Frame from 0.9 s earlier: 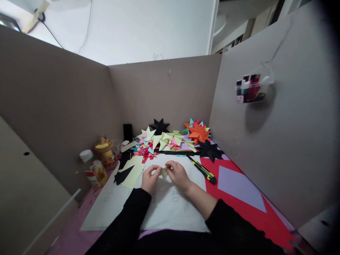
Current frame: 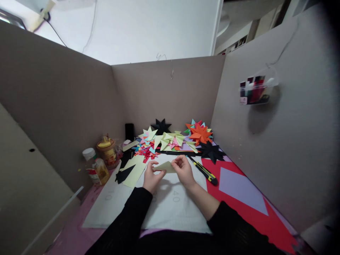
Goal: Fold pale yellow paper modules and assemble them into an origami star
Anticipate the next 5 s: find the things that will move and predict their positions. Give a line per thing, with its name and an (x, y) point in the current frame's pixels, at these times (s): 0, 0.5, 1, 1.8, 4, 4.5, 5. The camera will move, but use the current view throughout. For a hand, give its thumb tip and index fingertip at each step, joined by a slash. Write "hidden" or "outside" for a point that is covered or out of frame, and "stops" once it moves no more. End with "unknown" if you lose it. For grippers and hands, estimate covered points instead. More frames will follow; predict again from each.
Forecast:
pale yellow folded paper module: (165, 167) (164, 167) (156, 168) (166, 181) (161, 175) (157, 172) (163, 177)
partly assembled pale yellow origami star: (191, 146) (191, 146) (191, 146) (191, 146) (187, 145) (162, 174) (167, 174)
left hand: (165, 171)/(158, 164) (165, 169)/(160, 162) (151, 162)/(149, 159) (152, 162)/(153, 164) (162, 167)/(162, 168) (156, 165)/(159, 162) (162, 167)/(164, 163)
right hand: (173, 162)/(176, 161) (172, 162)/(176, 161) (169, 172)/(172, 168) (167, 172)/(171, 175) (187, 138)/(188, 138) (167, 181)/(159, 178) (166, 168)/(166, 168)

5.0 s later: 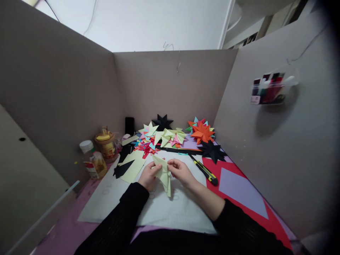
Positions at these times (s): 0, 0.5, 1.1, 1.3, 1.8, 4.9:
pale yellow folded paper module: (163, 174) (159, 167) (160, 168) (161, 169) (161, 170) (150, 172)
partly assembled pale yellow origami star: (168, 172) (167, 163) (169, 160) (167, 162) (165, 164) (145, 166)
yellow paper sheet: hidden hidden hidden hidden (155, 22) (113, 22)
left hand: (162, 164)/(164, 160) (156, 160)/(158, 158) (160, 162)/(159, 163) (161, 163)/(160, 163) (161, 164)/(159, 165) (145, 159)/(144, 160)
right hand: (167, 166)/(167, 165) (173, 159)/(174, 158) (177, 157)/(178, 157) (174, 159)/(176, 159) (170, 162)/(170, 161) (155, 60)/(150, 46)

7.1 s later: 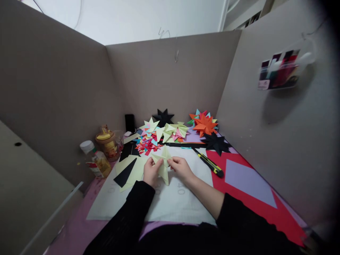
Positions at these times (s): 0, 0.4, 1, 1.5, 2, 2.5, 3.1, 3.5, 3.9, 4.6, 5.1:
partly assembled pale yellow origami star: (164, 164) (166, 166) (171, 169) (170, 172) (167, 172) (165, 169) (167, 168) (165, 164) (166, 163) (167, 158) (169, 163)
left hand: (163, 159)/(160, 157) (161, 159)/(159, 155) (164, 164)/(163, 162) (163, 162)/(161, 164) (165, 162)/(159, 158) (163, 161)/(157, 157) (150, 153)/(147, 149) (165, 161)/(156, 151) (165, 162)/(157, 151) (160, 160)/(161, 159) (158, 160)/(159, 156)
right hand: (167, 160)/(169, 166) (168, 162)/(172, 166) (173, 164)/(176, 167) (173, 167)/(175, 169) (169, 167)/(171, 169) (167, 168)/(171, 170) (171, 165)/(175, 167) (168, 163)/(171, 166) (171, 162)/(173, 166) stops

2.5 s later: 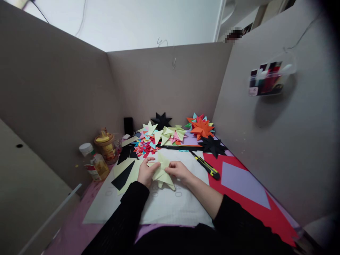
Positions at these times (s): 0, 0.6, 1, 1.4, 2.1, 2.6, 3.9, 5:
partly assembled pale yellow origami star: (163, 171) (164, 170) (163, 166) (164, 165) (165, 160) (166, 165) (170, 169) (168, 168)
left hand: (161, 163)/(155, 159) (148, 155)/(146, 151) (163, 163)/(154, 153) (163, 164)/(155, 153) (158, 162)/(159, 161) (156, 162)/(157, 158) (160, 164)/(157, 164) (163, 167)/(163, 164)
right hand: (164, 170)/(168, 172) (168, 167)/(172, 169) (166, 165)/(168, 168) (169, 164)/(170, 168) (172, 162)/(170, 164) (171, 163)/(173, 166) (174, 167)/(176, 169) (171, 164)/(169, 167)

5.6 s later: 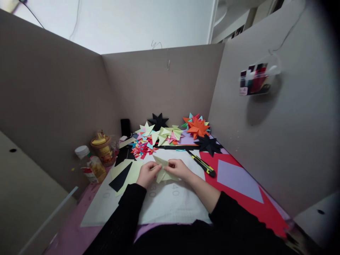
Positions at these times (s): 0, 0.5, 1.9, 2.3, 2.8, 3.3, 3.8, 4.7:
left hand: (160, 166)/(159, 170) (156, 163)/(155, 161) (158, 164)/(156, 171) (150, 159)/(147, 169) (162, 165)/(162, 165) (164, 166)/(164, 164) (164, 167)/(164, 166) (160, 163)/(159, 164)
right hand: (165, 168)/(169, 170) (167, 163)/(171, 166) (164, 169)/(165, 170) (166, 165)/(167, 166) (164, 163)/(167, 167) (164, 163)/(169, 167) (164, 164)/(167, 166) (161, 169)/(162, 170)

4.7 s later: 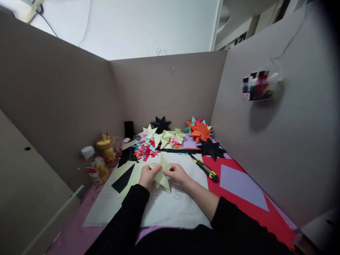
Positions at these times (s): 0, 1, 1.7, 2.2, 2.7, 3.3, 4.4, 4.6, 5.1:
partly assembled pale yellow origami star: (162, 174) (164, 168) (172, 159) (196, 142) (194, 151) (173, 170) (166, 170) (166, 170) (182, 153)
pale yellow folded paper module: hidden hidden hidden (161, 136) (170, 132) (167, 169) (160, 182) (161, 180) (157, 167)
left hand: (163, 166)/(162, 166) (163, 166)/(163, 164) (165, 169)/(162, 168) (169, 147)/(169, 148) (168, 133)/(168, 132) (162, 160)/(161, 156) (162, 167)/(159, 163) (165, 169)/(162, 160) (157, 160)/(156, 159)
right hand: (163, 172)/(164, 173) (167, 166)/(169, 170) (175, 158)/(177, 160) (199, 142)/(201, 144) (197, 149)/(196, 150) (177, 168)/(170, 166) (168, 173)/(166, 172) (168, 172)/(166, 171) (184, 154)/(185, 155)

